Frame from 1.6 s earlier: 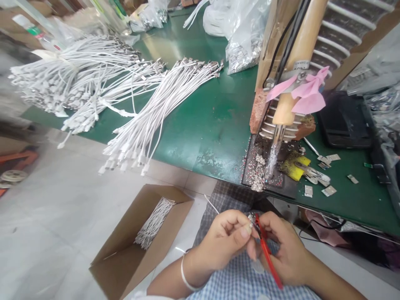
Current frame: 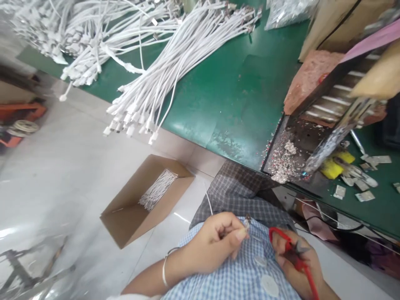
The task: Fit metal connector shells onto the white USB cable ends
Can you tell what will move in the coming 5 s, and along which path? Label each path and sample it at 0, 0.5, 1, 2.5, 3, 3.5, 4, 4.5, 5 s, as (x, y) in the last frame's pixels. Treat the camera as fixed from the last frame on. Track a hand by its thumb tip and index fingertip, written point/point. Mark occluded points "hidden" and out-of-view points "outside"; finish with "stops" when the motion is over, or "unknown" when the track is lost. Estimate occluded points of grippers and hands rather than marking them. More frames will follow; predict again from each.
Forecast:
white USB cable with metal plug: (245, 225) (257, 235) (259, 245) (260, 226) (257, 212) (273, 210) (276, 195) (285, 182) (287, 179)
thin solder wire: hidden hidden hidden hidden hidden (288, 215) (285, 208) (292, 191) (294, 187)
left hand: (243, 235)/(238, 244) (262, 240)/(257, 251) (259, 242)/(266, 249) (257, 241)/(257, 239) (254, 221)/(253, 218) (272, 219)/(265, 215) (277, 198)/(267, 200) (279, 184)/(274, 189) (284, 183)/(277, 187)

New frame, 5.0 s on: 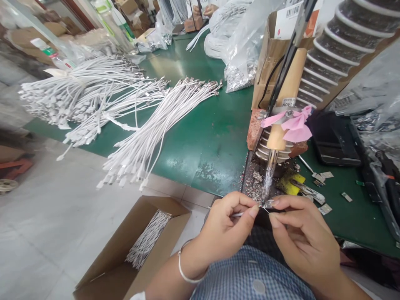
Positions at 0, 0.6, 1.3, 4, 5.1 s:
white USB cable with metal plug: (261, 205) (260, 206) (259, 216) hidden hidden
thin solder wire: (267, 212) (267, 211) (266, 226) hidden hidden
left hand: (258, 210)/(255, 214) (258, 210)/(256, 214) (256, 218)/(255, 223) (142, 215)/(141, 215) (162, 155)/(163, 164)
right hand: (276, 219)/(273, 222) (275, 218)/(272, 221) (275, 230)/(273, 236) unknown

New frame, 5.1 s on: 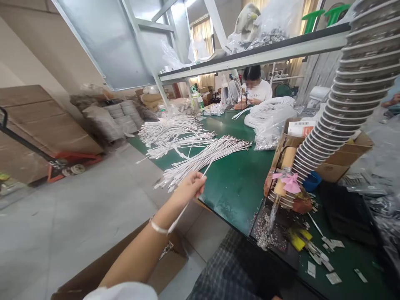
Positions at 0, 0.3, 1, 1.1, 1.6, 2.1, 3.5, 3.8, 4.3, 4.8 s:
white USB cable with metal plug: (199, 183) (215, 224) (199, 223) (208, 221) (264, 296) outside (266, 285) (266, 281) (267, 281) (265, 273)
thin solder wire: hidden (220, 292) hidden hidden hidden hidden (285, 293) (283, 289) (284, 292) (279, 285)
left hand: (208, 177)/(205, 183) (220, 225)/(215, 233) (201, 199)/(210, 207) (208, 212)/(218, 218) (253, 294)/outside outside (259, 283)/(267, 287) (260, 280)/(267, 286) (258, 278)/(265, 286) (257, 273)/(264, 281)

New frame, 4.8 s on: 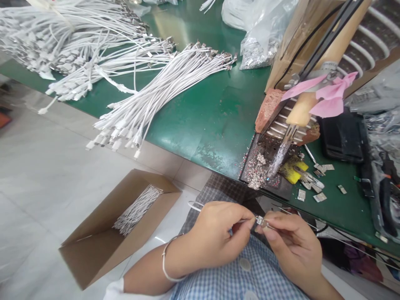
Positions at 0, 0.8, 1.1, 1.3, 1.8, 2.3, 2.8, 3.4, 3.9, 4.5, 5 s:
white USB cable with metal plug: (256, 220) (256, 205) (260, 197) (262, 193) (262, 189) stops
thin solder wire: (274, 229) (269, 213) (272, 206) (272, 200) (271, 196) (271, 198) (271, 195) (271, 193) (270, 192) (269, 192) (267, 190)
left hand: (247, 221)/(255, 226) (250, 205)/(254, 211) (252, 199)/(256, 206) (254, 196)/(257, 203) (254, 193)/(256, 200) (255, 194)/(258, 197) (254, 194)/(256, 200) (256, 192)/(259, 194) stops
right hand: (270, 233)/(269, 227) (270, 220)/(273, 223) (274, 210)/(276, 217) (274, 204)/(278, 214) (273, 201)/(275, 207) (272, 204)/(275, 210) (273, 198)/(278, 208) (270, 197)/(275, 206) (270, 195)/(276, 205) (270, 195)/(274, 205) (268, 193)/(270, 200)

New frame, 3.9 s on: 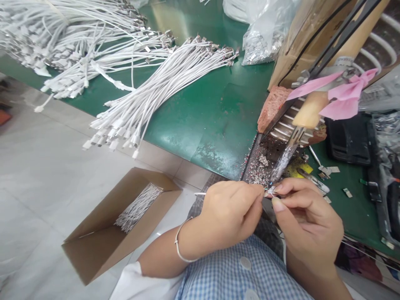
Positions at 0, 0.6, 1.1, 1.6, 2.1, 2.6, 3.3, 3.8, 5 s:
thin solder wire: (273, 197) (272, 196) (270, 195) (268, 199) (269, 197) (270, 199) (266, 202) (271, 204) (269, 199)
right hand: (273, 200)/(279, 211) (273, 200)/(277, 211) (270, 197)/(274, 206) (269, 203)/(271, 211) (271, 201)/(274, 209) (271, 201)/(274, 210) (269, 208)/(270, 214) (273, 208)/(275, 217) (271, 203)/(271, 208)

